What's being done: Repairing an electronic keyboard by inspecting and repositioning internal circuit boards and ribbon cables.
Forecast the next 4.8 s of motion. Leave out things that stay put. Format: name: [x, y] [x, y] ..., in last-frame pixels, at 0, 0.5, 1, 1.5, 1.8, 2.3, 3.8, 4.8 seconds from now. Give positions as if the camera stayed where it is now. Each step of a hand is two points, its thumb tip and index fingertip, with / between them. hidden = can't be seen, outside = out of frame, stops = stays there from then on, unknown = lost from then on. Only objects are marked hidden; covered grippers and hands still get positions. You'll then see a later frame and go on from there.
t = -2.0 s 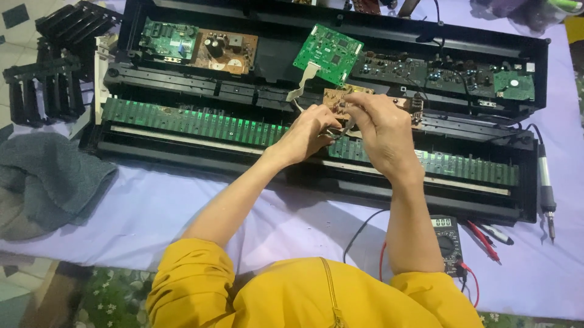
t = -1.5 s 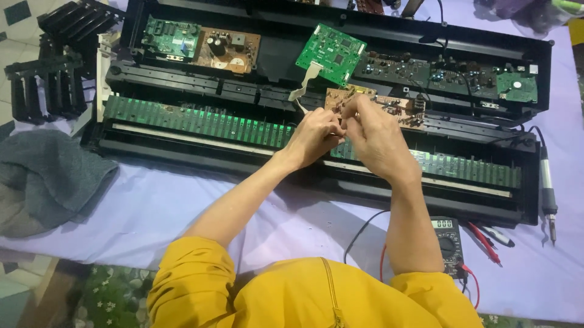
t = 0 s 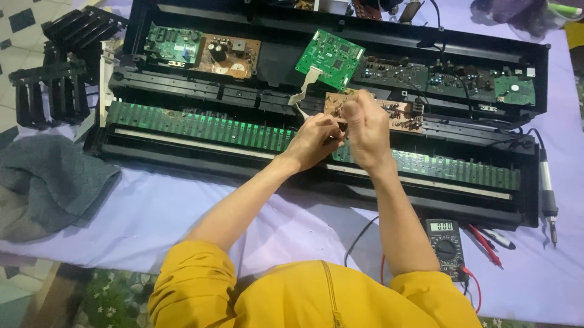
right hand: [352, 101]/[342, 115] [360, 101]/[340, 122] [369, 98]/[350, 107] [361, 101]/[353, 97] [358, 96]/[345, 97] [349, 118]/[338, 103] [347, 126]/[335, 103] [345, 111]/[356, 110]

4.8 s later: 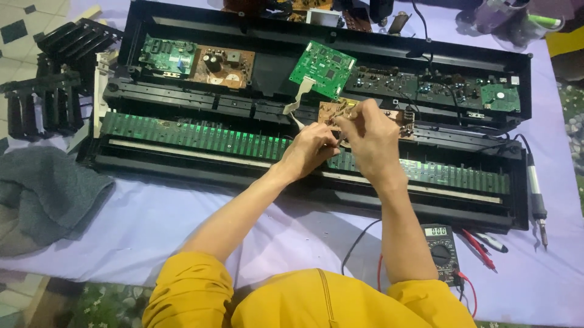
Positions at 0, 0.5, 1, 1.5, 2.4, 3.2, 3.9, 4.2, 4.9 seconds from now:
left hand: [338, 153]/[335, 150] [338, 154]/[336, 150] [337, 151]/[336, 149] [338, 153]/[333, 150] [336, 153]/[337, 149] [337, 153]/[338, 149] [339, 162]/[339, 138] [339, 163]/[339, 139] [342, 165]/[342, 142]
right hand: [340, 117]/[350, 117] [345, 125]/[348, 119] [344, 128]/[337, 123] [349, 130]/[340, 123] [344, 115]/[349, 115] [351, 135]/[339, 121] [345, 128]/[341, 121] [349, 121]/[347, 123] [349, 122]/[349, 121]

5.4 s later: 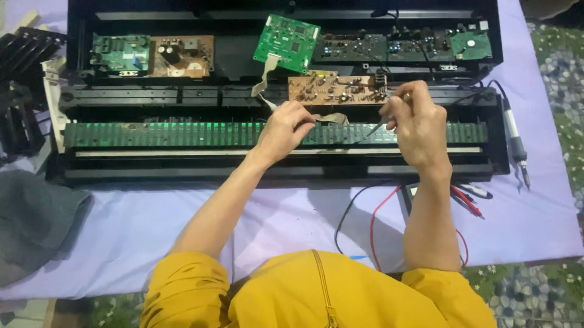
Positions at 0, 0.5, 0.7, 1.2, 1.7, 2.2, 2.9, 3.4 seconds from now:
left hand: [315, 127]/[312, 123] [315, 126]/[313, 123] [314, 126]/[313, 123] [316, 126]/[313, 121] [362, 145]/[364, 133] [363, 142]/[364, 137] stops
right hand: [392, 93]/[393, 95] [396, 95]/[395, 98] [395, 96]/[395, 98] [400, 93]/[379, 109] [408, 84]/[389, 118] [395, 80]/[373, 108] [387, 116]/[383, 110] [380, 125]/[370, 112]

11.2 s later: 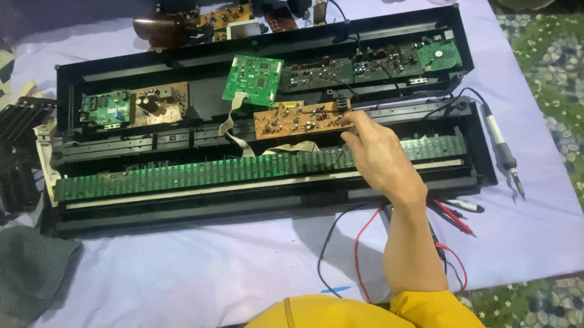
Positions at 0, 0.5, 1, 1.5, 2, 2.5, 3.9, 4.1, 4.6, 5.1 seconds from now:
thin metal screwdriver: [345, 144] [346, 146] [345, 152] [332, 154] [339, 148] [339, 146] [341, 150] [342, 149] [326, 155] [334, 149]
right hand: [346, 134]/[343, 123] [351, 134]/[344, 120] [347, 139]/[339, 126] [340, 144]/[324, 125] [346, 136]/[340, 118] [339, 143]/[338, 133] [348, 137]/[343, 130] [347, 139]/[343, 134] [335, 118]/[326, 153] [355, 101]/[337, 126]

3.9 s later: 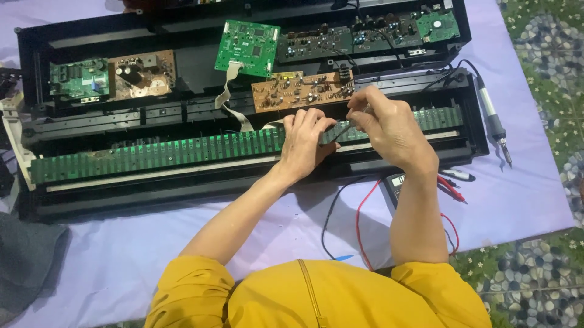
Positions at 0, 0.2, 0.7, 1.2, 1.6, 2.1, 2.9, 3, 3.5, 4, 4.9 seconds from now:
thin metal screwdriver: [347, 128] [347, 128] [331, 134] [343, 128] [347, 126] [340, 126] [342, 129] [343, 127] [345, 131] [351, 125] [348, 131]
left hand: [338, 147]/[334, 123] [339, 147]/[335, 124] [333, 140]/[329, 137] [338, 139]/[335, 136] [338, 140]/[336, 136] [339, 140]/[335, 136] [342, 144]/[337, 134] stops
right hand: [355, 115]/[349, 107] [352, 117]/[348, 112] [343, 94]/[330, 132] [369, 75]/[347, 102] [366, 75]/[357, 87] [333, 87]/[337, 92] [338, 108]/[333, 96] [337, 105]/[333, 98] [349, 122]/[329, 112] [337, 109]/[354, 110] [355, 126]/[345, 118]

